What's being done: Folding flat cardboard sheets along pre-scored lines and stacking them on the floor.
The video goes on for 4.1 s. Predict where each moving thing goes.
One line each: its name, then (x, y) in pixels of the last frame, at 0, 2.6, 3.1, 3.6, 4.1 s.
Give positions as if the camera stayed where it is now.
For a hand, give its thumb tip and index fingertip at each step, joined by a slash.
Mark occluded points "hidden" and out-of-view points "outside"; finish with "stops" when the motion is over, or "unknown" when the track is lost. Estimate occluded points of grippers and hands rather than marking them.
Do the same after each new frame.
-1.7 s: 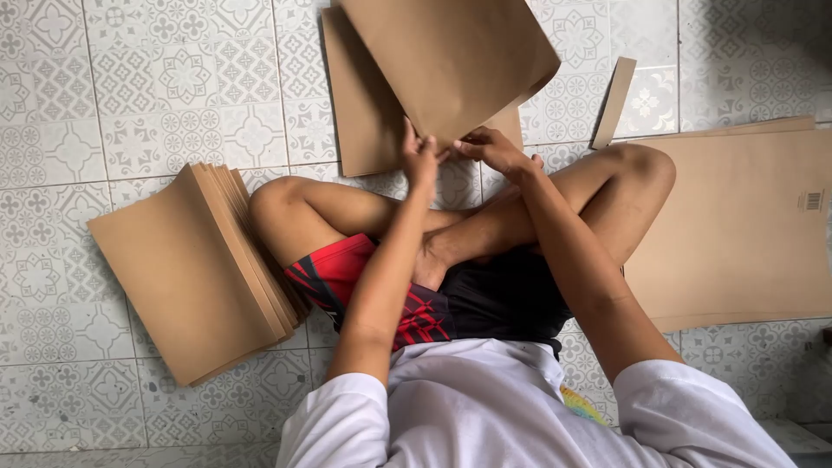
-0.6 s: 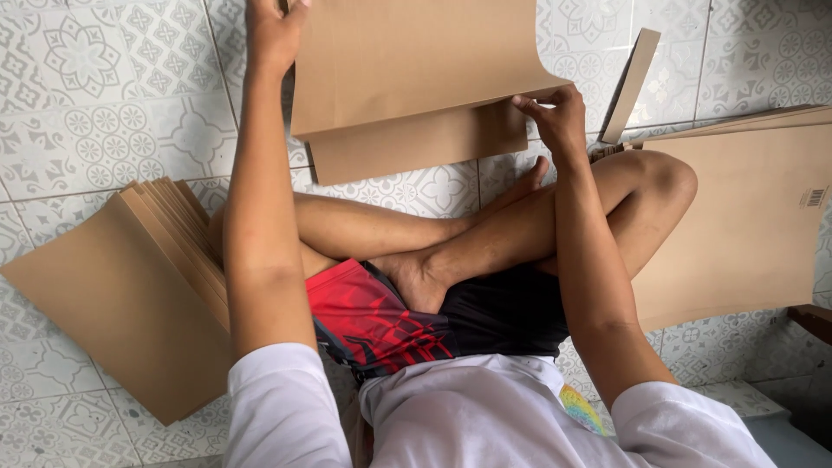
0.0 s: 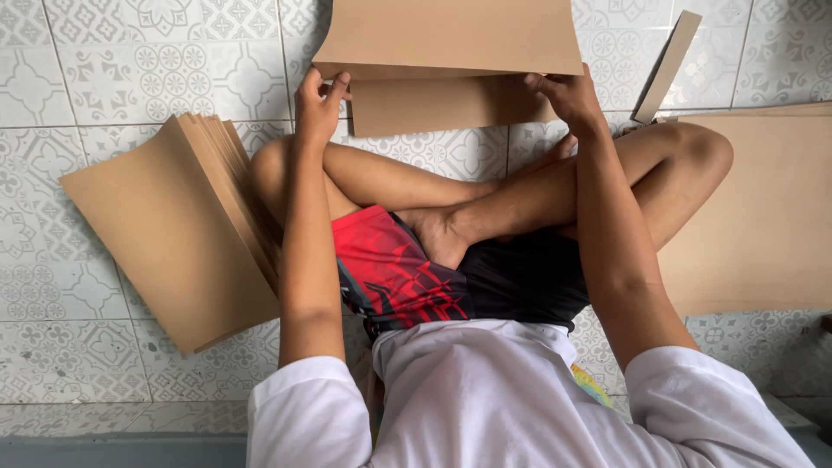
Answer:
brown cardboard sheet: (449, 29) (428, 70) (438, 64) (436, 76) (435, 70)
left hand: (348, 76)/(339, 75) (366, 91)/(334, 52) (400, 74)/(395, 45) (409, 88)/(389, 52) (408, 88)/(389, 53)
right hand: (524, 79)/(533, 68) (502, 58)/(495, 63) (472, 65)/(479, 42) unknown

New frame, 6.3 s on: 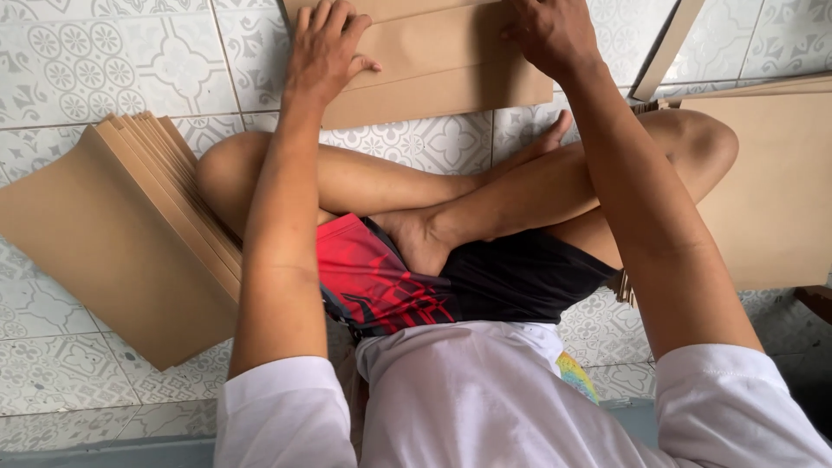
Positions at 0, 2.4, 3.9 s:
brown cardboard sheet: (429, 29) (393, 38) (421, 21)
right hand: (508, 31)/(510, 2) (410, 65)/(440, 34) (476, 77)/(522, 44)

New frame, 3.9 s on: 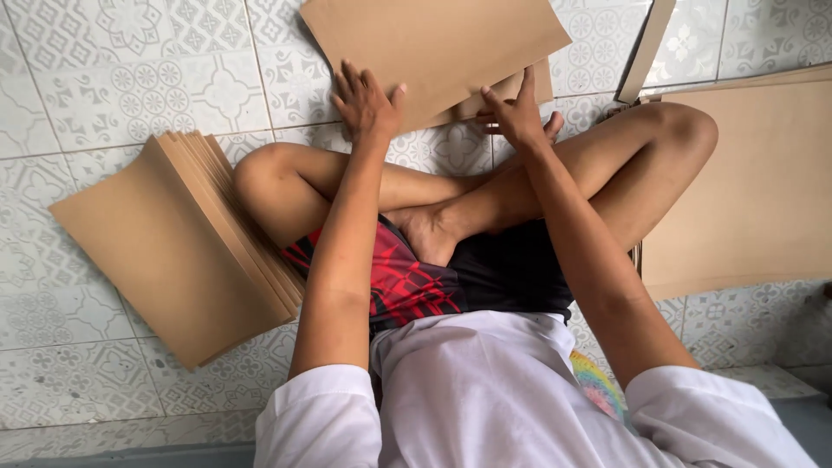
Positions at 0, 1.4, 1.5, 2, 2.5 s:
brown cardboard sheet: (435, 45) (423, 54) (370, 78) (191, 291) (201, 283)
left hand: (401, 82)/(360, 69) (311, 81)/(306, 68) (264, 111)/(258, 93) (150, 311)/(160, 305) (163, 308)/(133, 304)
right hand: (487, 86)/(525, 60) (480, 78)/(497, 69) (444, 79)/(458, 79) (179, 235)/(172, 210) (243, 251)/(203, 223)

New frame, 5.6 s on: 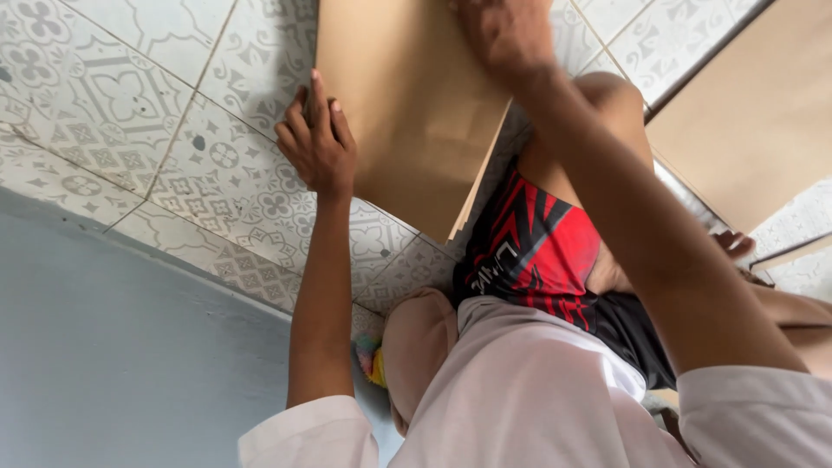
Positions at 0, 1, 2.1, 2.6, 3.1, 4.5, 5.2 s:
brown cardboard sheet: (410, 91) (412, 49) (470, 67) stops
brown cardboard sheet: (761, 110) (761, 110) (624, 78) (640, 80) (654, 81) (632, 132) (654, 101)
left hand: (333, 103)/(315, 75) (301, 88)/(283, 54) (538, 30)/outside (618, 77)/(621, 44) (639, 89)/(643, 69) (694, 77)/(692, 67) (671, 104)/(669, 46)
right hand: outside/(474, 6) (417, 165)/(415, 111) (683, 189)/(688, 196) (685, 193)/(687, 202) (714, 200)/(728, 199) (772, 236)/(763, 212) (739, 214)/(769, 207)

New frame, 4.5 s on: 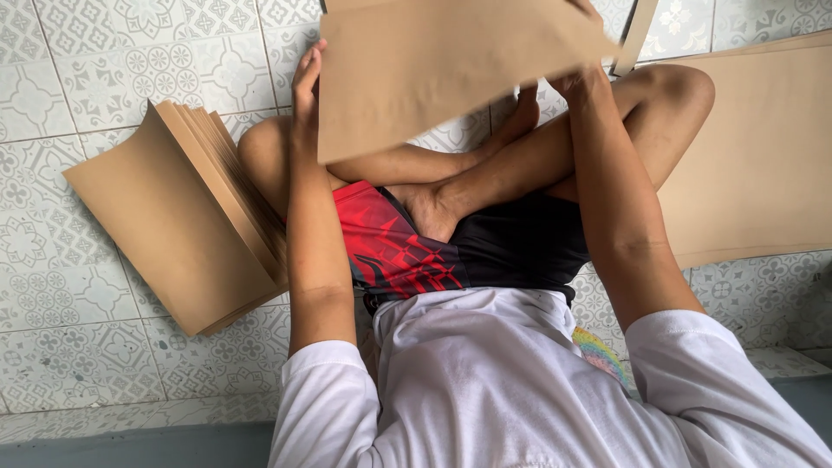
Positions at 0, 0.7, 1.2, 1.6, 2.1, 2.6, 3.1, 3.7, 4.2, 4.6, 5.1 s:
brown cardboard sheet: (449, 65) (436, 32) outside outside outside (421, 10) (416, 25) (423, 24) (421, 30) stops
left hand: (312, 58)/(327, 45) (341, 74)/(317, 49) (343, 78)/(326, 62) (343, 86)/(331, 63) (361, 89)/(337, 62) (359, 102)/(329, 45) (366, 108)/(347, 47) (354, 79)/(335, 35) (355, 81)/(338, 36) (359, 83)/(347, 47) (353, 68)/(347, 60)
right hand: (572, 7)/(544, 3) (536, 26)/outside (531, 19)/outside (516, 32)/outside (507, 50)/outside (532, 43)/outside (506, 53)/(502, 15) (511, 34)/outside (514, 36)/outside (504, 42)/(501, 4) (501, 30)/(503, 7)

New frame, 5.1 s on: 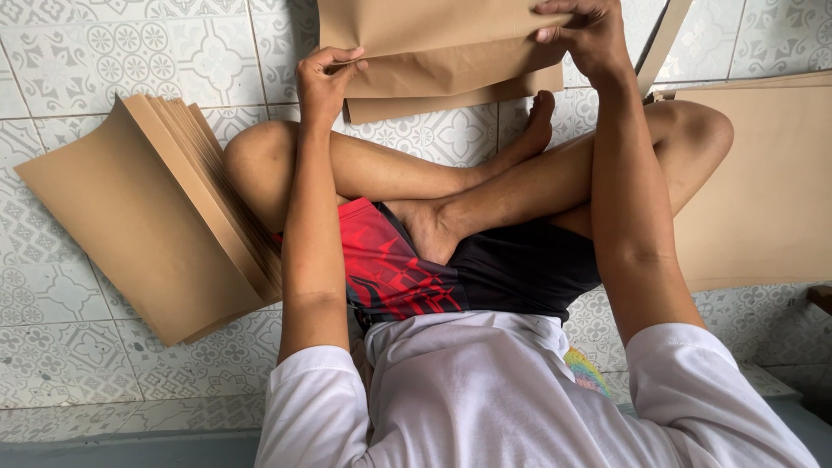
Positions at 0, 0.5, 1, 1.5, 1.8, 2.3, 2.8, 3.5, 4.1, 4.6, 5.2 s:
left hand: (365, 64)/(360, 54) (364, 68)/(358, 68) (362, 63)/(356, 65) (359, 60)/(350, 59) (361, 66)/(354, 62) (379, 87)/(353, 53) (373, 64)/(355, 69) (414, 75)/(396, 66) (407, 102)/(400, 75) (392, 101)/(413, 77) (399, 96)/(419, 72)
right hand: (533, 33)/(539, 8) (394, 91)/(377, 33) (479, 62)/(482, 34) (516, 40)/outside (527, 47)/(535, 17) (510, 45)/(527, 14) (499, 43)/(516, 14) (453, 67)/(493, 36) (493, 73)/(469, 52) (478, 83)/(464, 52) (470, 105)/(471, 48)

